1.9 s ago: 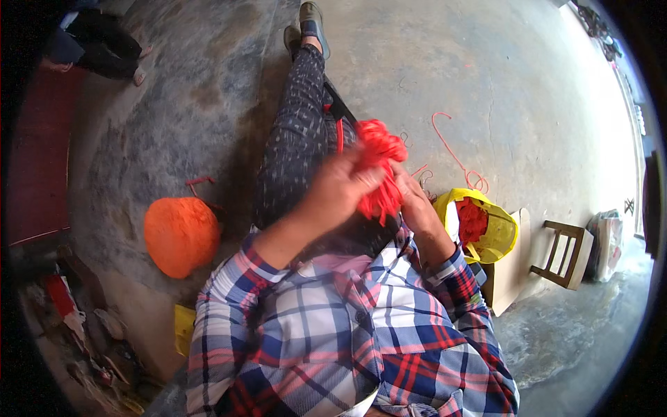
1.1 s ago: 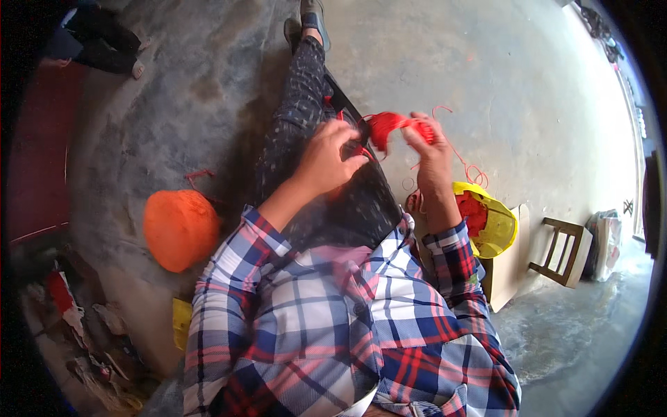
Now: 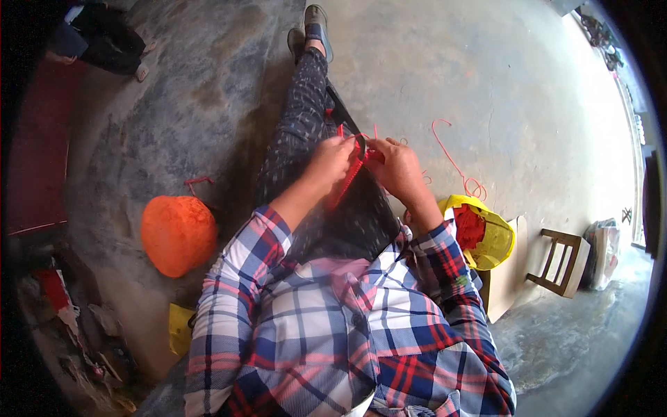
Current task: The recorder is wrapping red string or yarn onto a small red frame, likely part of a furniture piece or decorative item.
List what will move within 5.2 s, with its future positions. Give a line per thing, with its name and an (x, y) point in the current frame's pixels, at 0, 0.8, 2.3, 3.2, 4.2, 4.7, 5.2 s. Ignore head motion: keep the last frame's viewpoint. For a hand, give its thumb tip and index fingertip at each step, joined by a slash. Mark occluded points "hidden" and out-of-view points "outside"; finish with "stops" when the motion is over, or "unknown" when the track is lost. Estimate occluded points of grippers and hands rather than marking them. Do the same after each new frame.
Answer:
bundle of red string: (360, 152) (452, 210) (474, 181) (388, 208) (350, 151) (498, 189) (437, 217)
left hand: (354, 145)/(353, 152) (361, 149)/(361, 148) (362, 171)/(357, 159) (369, 169)/(367, 155) (344, 129)/(346, 141) (367, 137)/(359, 146) (359, 155)/(353, 152)
right hand: (371, 161)/(369, 146) (464, 196)/(448, 194) (503, 191)/(506, 177) (371, 226)/(370, 218) (362, 166)/(362, 150) (515, 172)/(506, 170) (443, 207)/(433, 207)

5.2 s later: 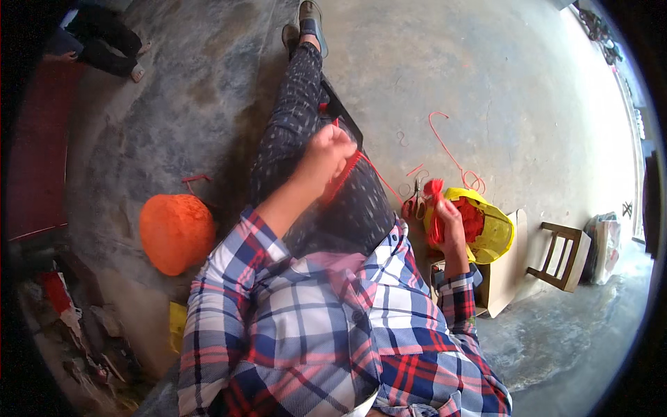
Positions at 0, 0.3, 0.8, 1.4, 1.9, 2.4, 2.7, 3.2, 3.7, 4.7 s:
bundle of red string: (435, 212) (392, 207) (310, 142) (445, 278) (450, 291) (348, 143) (429, 128) (431, 224) (364, 149) (450, 131)
black metal frame with red-wrapped hoop: (349, 146) (345, 146) (351, 152) (350, 136) (348, 142) (343, 155) (351, 149) (350, 149) (341, 95) (350, 132)
left hand: (353, 149)/(347, 146) (396, 197)/(401, 175) (340, 151)/(354, 123) (362, 159)/(356, 149) (348, 125)/(355, 128) (339, 120)/(338, 131) (353, 119)/(352, 136) (349, 125)/(348, 144) (369, 146)/(376, 125) (365, 160)/(358, 151)
right hand: (440, 201)/(431, 202) (403, 197)/(372, 196) (359, 158)/(362, 137) (452, 254)/(420, 237) (476, 298)/(451, 286) (362, 153)/(367, 129) (460, 120)/(448, 110) (429, 208)/(424, 211) (401, 174)/(363, 172) (491, 147)/(475, 115)

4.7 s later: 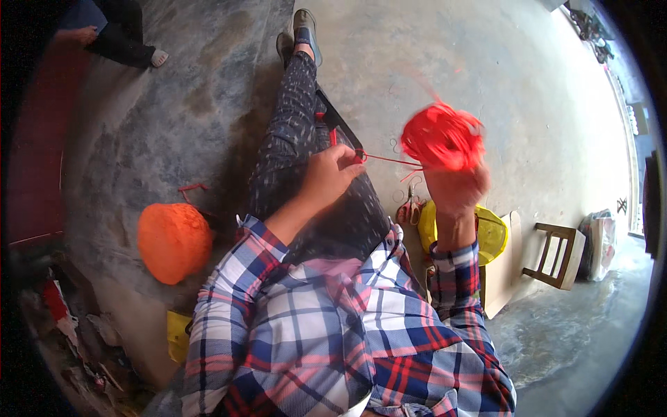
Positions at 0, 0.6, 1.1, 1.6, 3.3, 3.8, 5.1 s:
bundle of red string: (444, 139) (470, 231) (342, 147) (483, 165) (427, 158) (414, 189) (345, 148)
black metal frame with red-wrapped hoop: (345, 141) (332, 119) (342, 162) (348, 151) (343, 144) (350, 144) (344, 152)
left hand: (361, 168)/(354, 159) (358, 141)/(355, 133) (337, 129)/(339, 138) (348, 132)/(350, 151) (353, 166)/(353, 163) (357, 172)/(354, 168) (331, 125)/(329, 137)
right hand: (484, 154)/(467, 123) (478, 220)/(466, 214) (353, 166)/(356, 144) (506, 145)/(497, 140) (446, 165)/(441, 153) (414, 167)/(409, 151) (357, 160)/(360, 146)

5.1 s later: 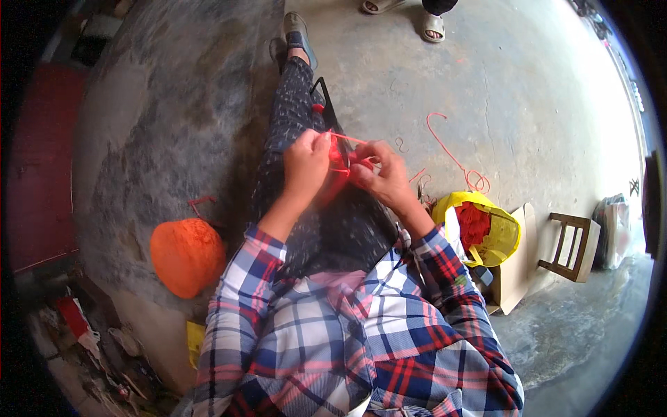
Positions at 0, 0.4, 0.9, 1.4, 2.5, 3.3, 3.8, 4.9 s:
bundle of red string: (342, 156) (468, 158) (442, 236) (381, 194) (433, 164) (387, 171) (359, 155) (463, 220)
black metal frame with red-wrapped hoop: (340, 162) (341, 153) (340, 154) (335, 148) (339, 151) (341, 160) (333, 135) (339, 162)
left hand: (325, 134)/(325, 146) (347, 139)/(346, 153) (332, 136)/(339, 158) (379, 188)/(379, 166) (353, 176)/(347, 171) (334, 140)/(337, 148) (346, 138)/(344, 150) (329, 147)/(335, 168)
right hand: (355, 168)/(357, 152) (495, 147)/(483, 142) (442, 226)/(438, 227) (388, 193)/(364, 203) (469, 167)/(465, 157) (391, 182)/(383, 166) (352, 169)/(356, 145) (472, 200)/(468, 208)

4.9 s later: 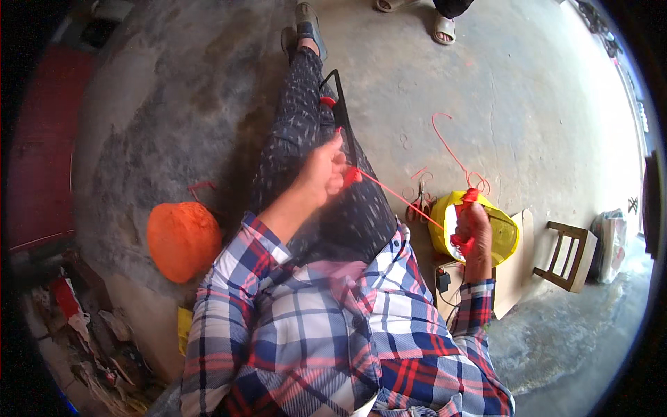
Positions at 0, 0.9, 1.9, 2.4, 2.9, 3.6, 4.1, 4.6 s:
bundle of red string: (466, 221) (312, 143) (466, 273) (360, 161) (340, 154) (475, 147) (485, 201) (331, 136)
black metal frame with red-wrapped hoop: (347, 151) (352, 150) (349, 141) (345, 144) (331, 132) (353, 144) (344, 135) (351, 154)
left hand: (338, 136)/(343, 157) (325, 142)/(337, 139) (359, 162)/(351, 151) (344, 150)/(348, 155) (321, 137)/(324, 144) (348, 131)/(353, 147) (354, 152)/(342, 143) (325, 133)/(330, 116)
right hand: (476, 202)/(471, 210) (378, 155)/(375, 142) (481, 269)/(467, 232) (363, 164)/(359, 152) (352, 166)/(356, 145) (501, 124)/(486, 125) (505, 180)/(488, 172) (411, 148)/(390, 144)

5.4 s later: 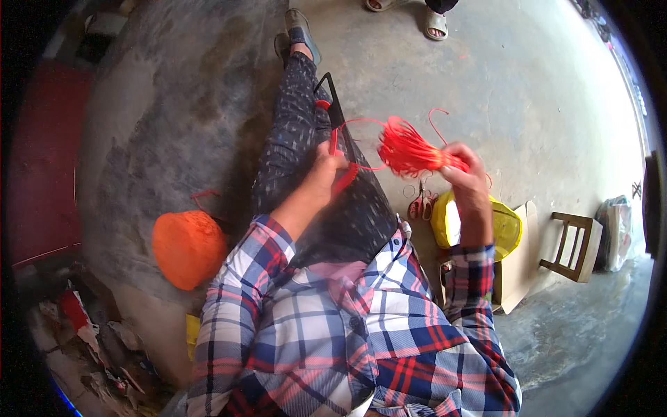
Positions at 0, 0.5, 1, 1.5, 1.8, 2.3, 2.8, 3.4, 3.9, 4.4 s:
bundle of red string: (417, 151) (452, 224) (394, 186) (408, 221) (416, 227) (424, 240) (365, 182) (505, 167) (376, 184) (429, 198)
black metal frame with red-wrapped hoop: (343, 148) (347, 156) (349, 160) (345, 165) (296, 195) (296, 195) (344, 153) (338, 163) stops
left hand: (344, 163)/(342, 142) (349, 187)/(344, 154) (352, 184)/(350, 151) (357, 182)/(349, 154) (215, 41)/(185, 33) (380, 195)/(401, 146) (344, 162)/(344, 168) (348, 156)/(350, 160) (345, 167)/(360, 169) (350, 168)/(354, 168)
right hand: (442, 170)/(441, 158) (448, 231)/(453, 212) (385, 182)/(377, 176) (397, 226)/(399, 214) (429, 231)/(409, 209) (439, 247)/(422, 216) (361, 186)/(360, 169) (527, 150)/(514, 156) (372, 174)/(371, 178) (432, 186)/(424, 188)

